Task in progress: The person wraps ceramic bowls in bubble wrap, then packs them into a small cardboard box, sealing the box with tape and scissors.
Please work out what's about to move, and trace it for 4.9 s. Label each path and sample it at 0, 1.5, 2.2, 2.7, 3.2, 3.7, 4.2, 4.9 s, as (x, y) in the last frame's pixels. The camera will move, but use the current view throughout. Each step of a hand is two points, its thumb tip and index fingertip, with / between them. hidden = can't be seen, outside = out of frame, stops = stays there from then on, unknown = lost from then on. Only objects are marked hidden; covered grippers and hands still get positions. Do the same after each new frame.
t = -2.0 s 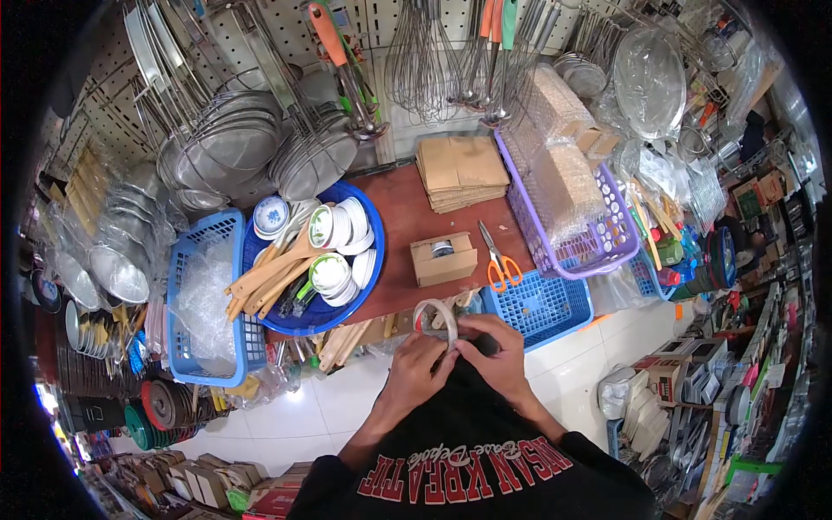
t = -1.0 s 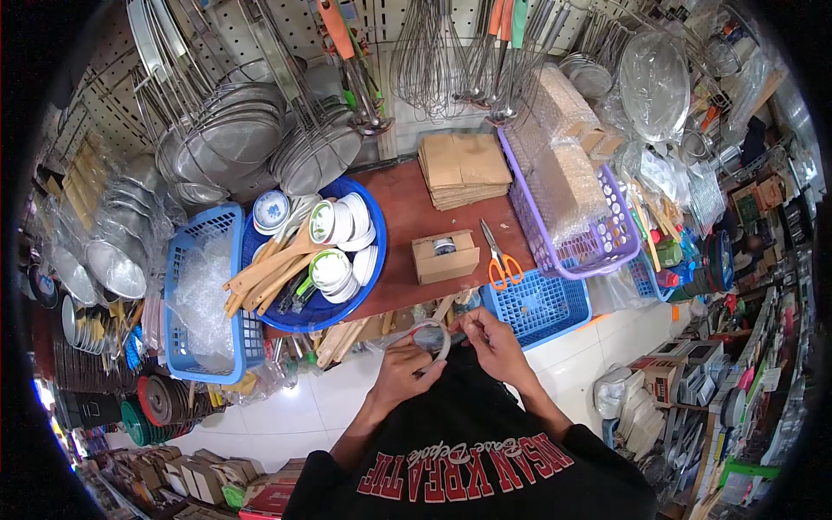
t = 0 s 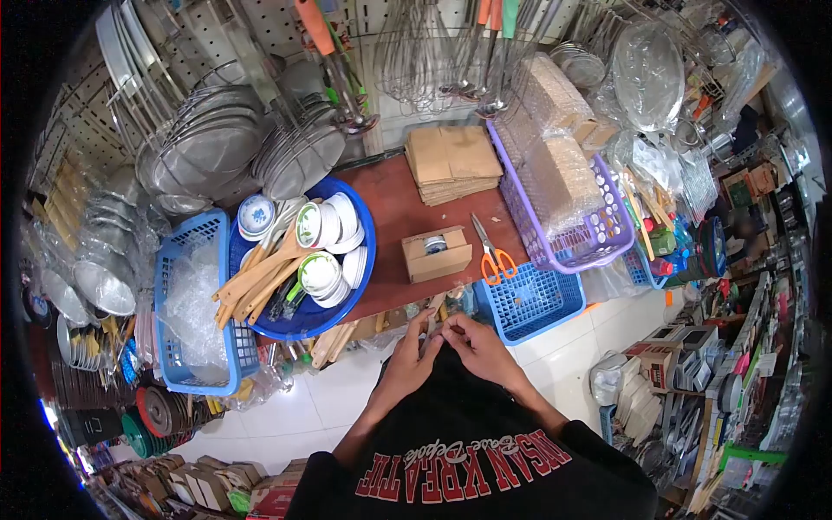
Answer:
roll of clear tape: (429, 334) (414, 322) (422, 335) (427, 338) (387, 298) (375, 289) stops
orange-handled scissors: (491, 252) (509, 310) (483, 343) (482, 343) (510, 293) (492, 259) (489, 249) (491, 250)
left hand: (438, 338)/(430, 309) (400, 304)/(411, 304) (416, 313)/(422, 316) (427, 321)/(430, 316) (424, 316)/(405, 281) (417, 317)/(402, 281) (424, 318)/(397, 283) (460, 333)/(434, 286)
right hand: (447, 334)/(449, 329) (508, 347)/(513, 309) (499, 354)/(494, 328) (499, 354)/(496, 333) (513, 311)/(519, 294) (495, 272)/(501, 261) (494, 260)/(499, 250) (467, 331)/(467, 312)

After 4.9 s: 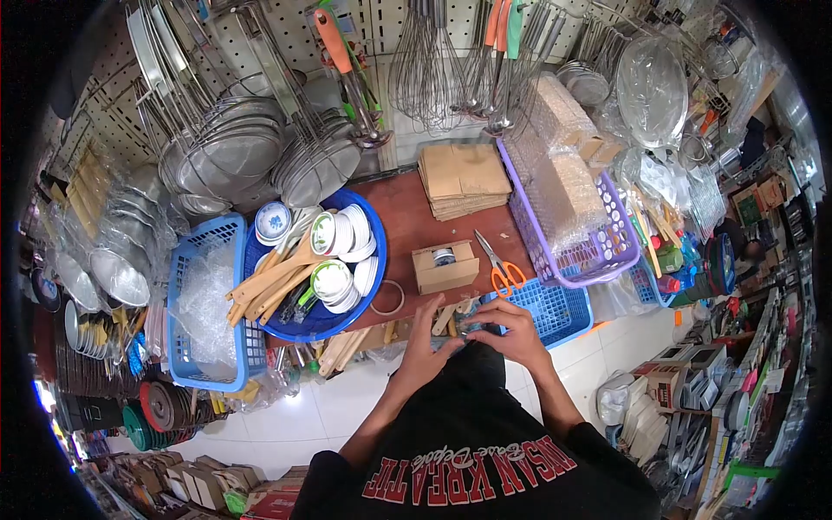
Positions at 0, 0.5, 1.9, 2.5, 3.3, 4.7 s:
left hand: (464, 341)/(440, 295) (463, 341)/(437, 296) (429, 276)/(411, 249) (425, 276)/(421, 260) (425, 278)/(429, 264) (427, 283)/(437, 272)
right hand: (470, 338)/(471, 320) (467, 330)/(468, 321) (486, 309)/(487, 307) (460, 287)/(463, 285) (442, 266)/(445, 261) (440, 258)/(444, 259)

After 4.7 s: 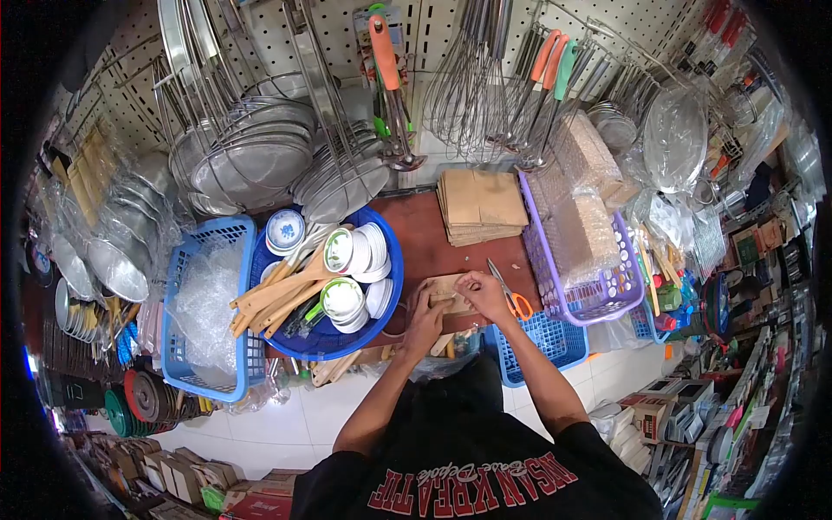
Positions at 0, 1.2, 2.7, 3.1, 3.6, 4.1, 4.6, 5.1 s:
small cardboard box: (449, 295) (448, 296) (458, 296) (445, 299) (447, 311) (457, 345) (427, 384) (329, 392)
left hand: (440, 310)/(451, 301) (441, 309)/(451, 299) (454, 325)/(451, 315) (450, 334)/(427, 334) (441, 327)/(420, 331) (442, 357)/(418, 349) (413, 396)/(381, 381) (250, 390)/(246, 374)
right hand: (455, 287)/(458, 288) (456, 284)/(462, 273) (450, 291)/(444, 271) (444, 289)/(446, 257) (457, 307)/(470, 287) (468, 341)/(460, 302) (435, 385)/(426, 345) (341, 394)/(335, 353)

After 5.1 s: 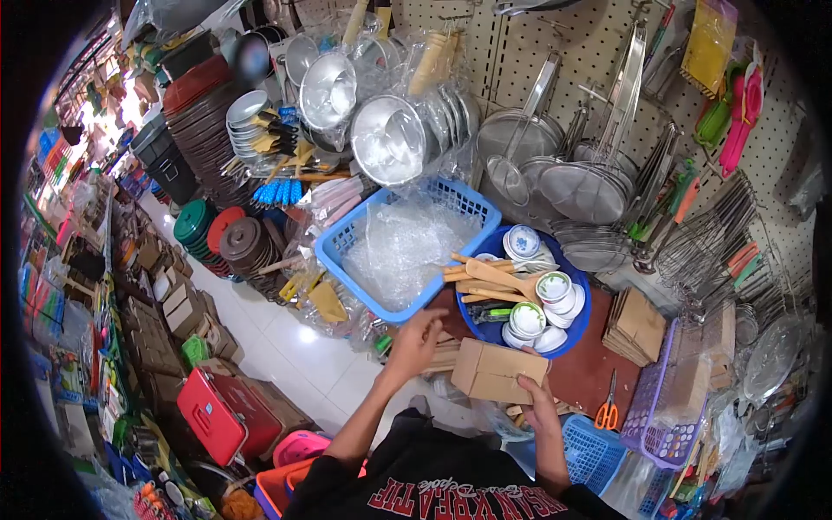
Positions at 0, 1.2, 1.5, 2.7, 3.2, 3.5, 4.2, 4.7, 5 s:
small cardboard box: (499, 373) (527, 384) (586, 431) (619, 444) (612, 442) (605, 445) (602, 464) (602, 451) (594, 435)
bubble wrap sheet: (408, 247) (476, 272) (577, 339) (629, 393) (630, 391) (623, 397) (600, 421) (613, 371) (602, 355)
left hand: (438, 325)/(444, 311) (425, 304)/(433, 283) (531, 363)/(540, 343) (593, 398)/(596, 388) (595, 396)/(605, 383) (591, 409)/(600, 401) (597, 406)/(595, 409) (583, 325)/(583, 325) (586, 325)/(572, 317)
right hand: (517, 380)/(524, 350) (545, 393)/(555, 368) (601, 443)/(610, 415) (640, 450)/(631, 418) (633, 449)/(625, 417) (627, 450)/(617, 419) (615, 469)/(607, 441) (605, 459)/(617, 422) (600, 440)/(607, 407)

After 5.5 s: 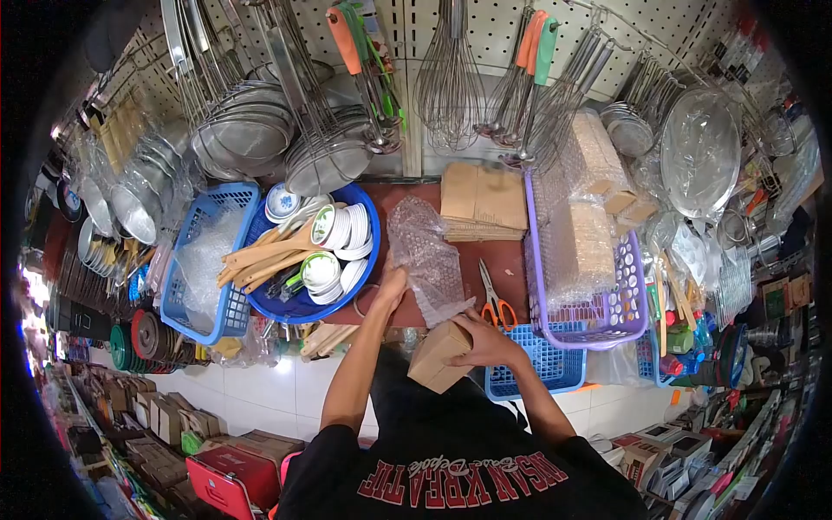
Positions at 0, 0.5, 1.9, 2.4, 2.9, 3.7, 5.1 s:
small cardboard box: (442, 357) (455, 370) (473, 291) (447, 281) (445, 294) (438, 298) (434, 299)
bubble wrap sheet: (428, 259) (428, 249) (415, 250) (414, 246) (417, 250) (418, 249) (424, 252)
left hand: (411, 268)/(400, 243) (400, 251)/(394, 235) (427, 305)/(433, 257) (420, 303)/(427, 258) (400, 308)/(428, 255) (397, 293)/(429, 254) (408, 207)/(407, 204)
right hand: (449, 366)/(447, 317) (463, 380)/(463, 330) (497, 295)/(492, 281) (463, 277)/(457, 272) (457, 289)/(453, 277) (444, 298)/(452, 277) (427, 282)/(433, 280)

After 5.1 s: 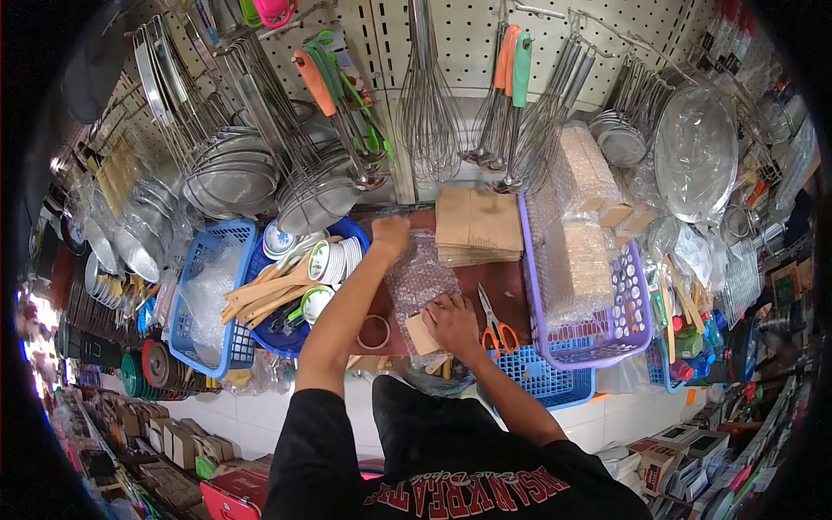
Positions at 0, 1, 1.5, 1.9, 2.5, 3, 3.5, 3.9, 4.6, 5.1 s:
left hand: (402, 236)/(401, 233) (400, 192)/(379, 181) (420, 231)/(413, 225) (425, 253)/(407, 234) (421, 249)/(410, 233) (424, 346)/(423, 336) (431, 361)/(428, 339) stops
right hand: (424, 312)/(431, 309) (423, 311)/(432, 309) (424, 312)/(434, 307) (424, 312)/(432, 307) (423, 313)/(432, 309) (423, 313)/(430, 303) (449, 346)/(445, 320) (464, 349)/(443, 320) (462, 342)/(449, 312) (461, 341)/(443, 319)

